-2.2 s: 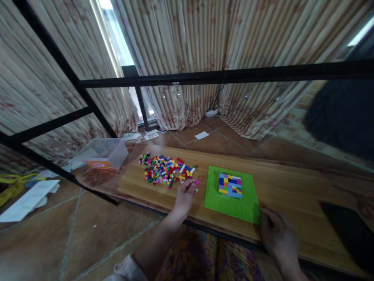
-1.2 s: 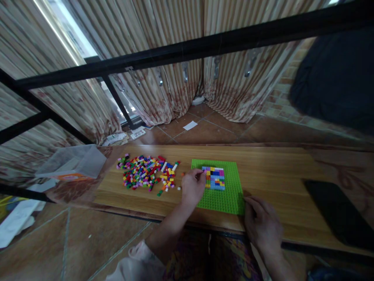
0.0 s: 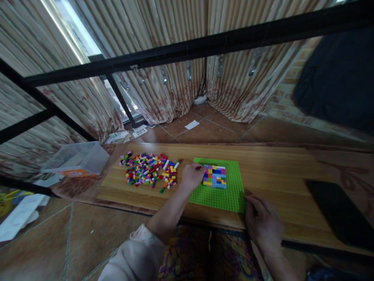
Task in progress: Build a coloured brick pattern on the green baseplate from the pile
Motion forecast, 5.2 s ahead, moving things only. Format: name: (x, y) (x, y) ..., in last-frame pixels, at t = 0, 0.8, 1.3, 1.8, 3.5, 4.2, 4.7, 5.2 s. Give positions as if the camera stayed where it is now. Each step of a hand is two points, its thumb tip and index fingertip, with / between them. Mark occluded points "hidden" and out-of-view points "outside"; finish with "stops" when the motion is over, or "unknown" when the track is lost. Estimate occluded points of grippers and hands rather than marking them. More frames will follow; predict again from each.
left hand: (203, 168)/(206, 171) (206, 176)/(210, 171) (203, 174)/(207, 165) (202, 179)/(209, 172) (150, 179)/(149, 176) (153, 178)/(154, 178) (154, 176)/(156, 175) (152, 173)/(153, 172)

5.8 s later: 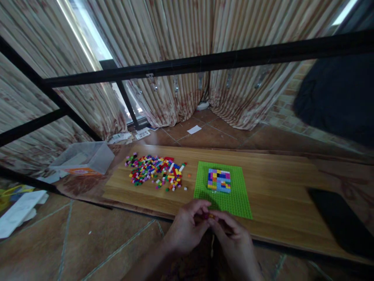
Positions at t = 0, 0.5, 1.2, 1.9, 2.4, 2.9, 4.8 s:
small magenta brick: (206, 215) (201, 223) (162, 208) (205, 176) (210, 175) stops
left hand: (209, 220)/(212, 206) (209, 227)/(205, 225) (167, 209)/(162, 208) (204, 176)/(207, 175) (210, 176)/(212, 174) (208, 174)/(209, 171) (162, 178)/(163, 178)
right hand: (211, 220)/(209, 214) (206, 225)/(204, 224) (177, 192)/(175, 194) (252, 210)/(254, 210) (256, 216)/(256, 215) (253, 215)/(253, 214) unknown

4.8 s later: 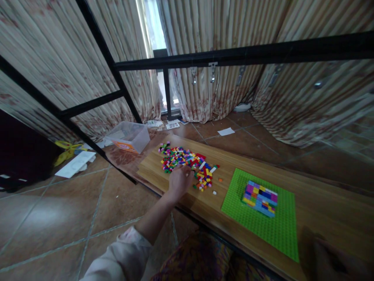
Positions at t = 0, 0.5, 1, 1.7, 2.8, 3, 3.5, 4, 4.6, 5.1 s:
left hand: (191, 172)/(191, 173) (194, 169)/(193, 167) (198, 166)/(200, 166) (239, 186)/(240, 184) (240, 201)/(250, 197) (243, 203)/(254, 199) (241, 204)/(253, 200) (242, 205)/(252, 198) (259, 219)/(257, 193) (258, 219)/(258, 194)

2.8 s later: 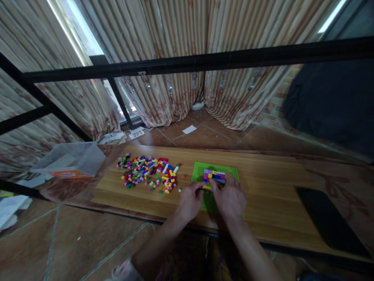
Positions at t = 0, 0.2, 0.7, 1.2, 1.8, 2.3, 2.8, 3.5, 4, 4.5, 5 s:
left hand: (201, 192)/(208, 185) (203, 193)/(210, 186) (203, 194)/(210, 187) (203, 195)/(210, 185) (217, 201)/(213, 179) (216, 201)/(214, 180) (217, 201)/(215, 178) (211, 199)/(212, 181) (210, 202)/(213, 183) stops
right hand: (213, 178)/(226, 173) (213, 178)/(227, 174) (214, 179)/(226, 174) (217, 182)/(228, 178) (225, 179)/(223, 183) (224, 178)/(223, 183) unknown

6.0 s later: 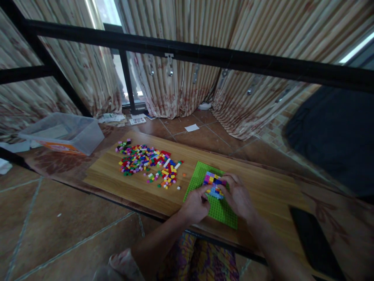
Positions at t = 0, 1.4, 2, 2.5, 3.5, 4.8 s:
small black brick: hidden (213, 196) (219, 197) (219, 187) (215, 180) (215, 180)
left hand: (207, 205)/(214, 187) (220, 201)/(217, 191) (216, 205)/(215, 193) (201, 195)/(202, 185) (197, 196)/(202, 188) (197, 196)/(202, 189)
right hand: (219, 184)/(219, 182) (219, 208)/(215, 201) (225, 206)/(221, 199) (223, 190)/(218, 188) (215, 185)/(213, 183) (220, 193)/(215, 184)

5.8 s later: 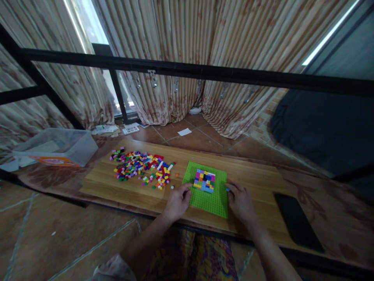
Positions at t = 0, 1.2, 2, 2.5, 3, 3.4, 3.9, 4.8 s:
long light blue brick: (228, 190) (201, 203) (233, 198) (228, 197) (230, 197) (169, 194) (166, 192) (166, 192)
left hand: (190, 193)/(194, 186) (188, 194)/(194, 189) (147, 177)/(150, 172) (149, 173)/(152, 171) (151, 172)/(152, 172) (151, 172)/(153, 173) (154, 173)/(155, 173) (186, 215)/(183, 211)
right hand: (231, 192)/(225, 186) (201, 208)/(203, 205) (231, 201)/(236, 202) (229, 202)/(233, 200) (231, 202)/(233, 200) (175, 198)/(171, 195) (180, 197)/(177, 195) (183, 212)/(182, 212)

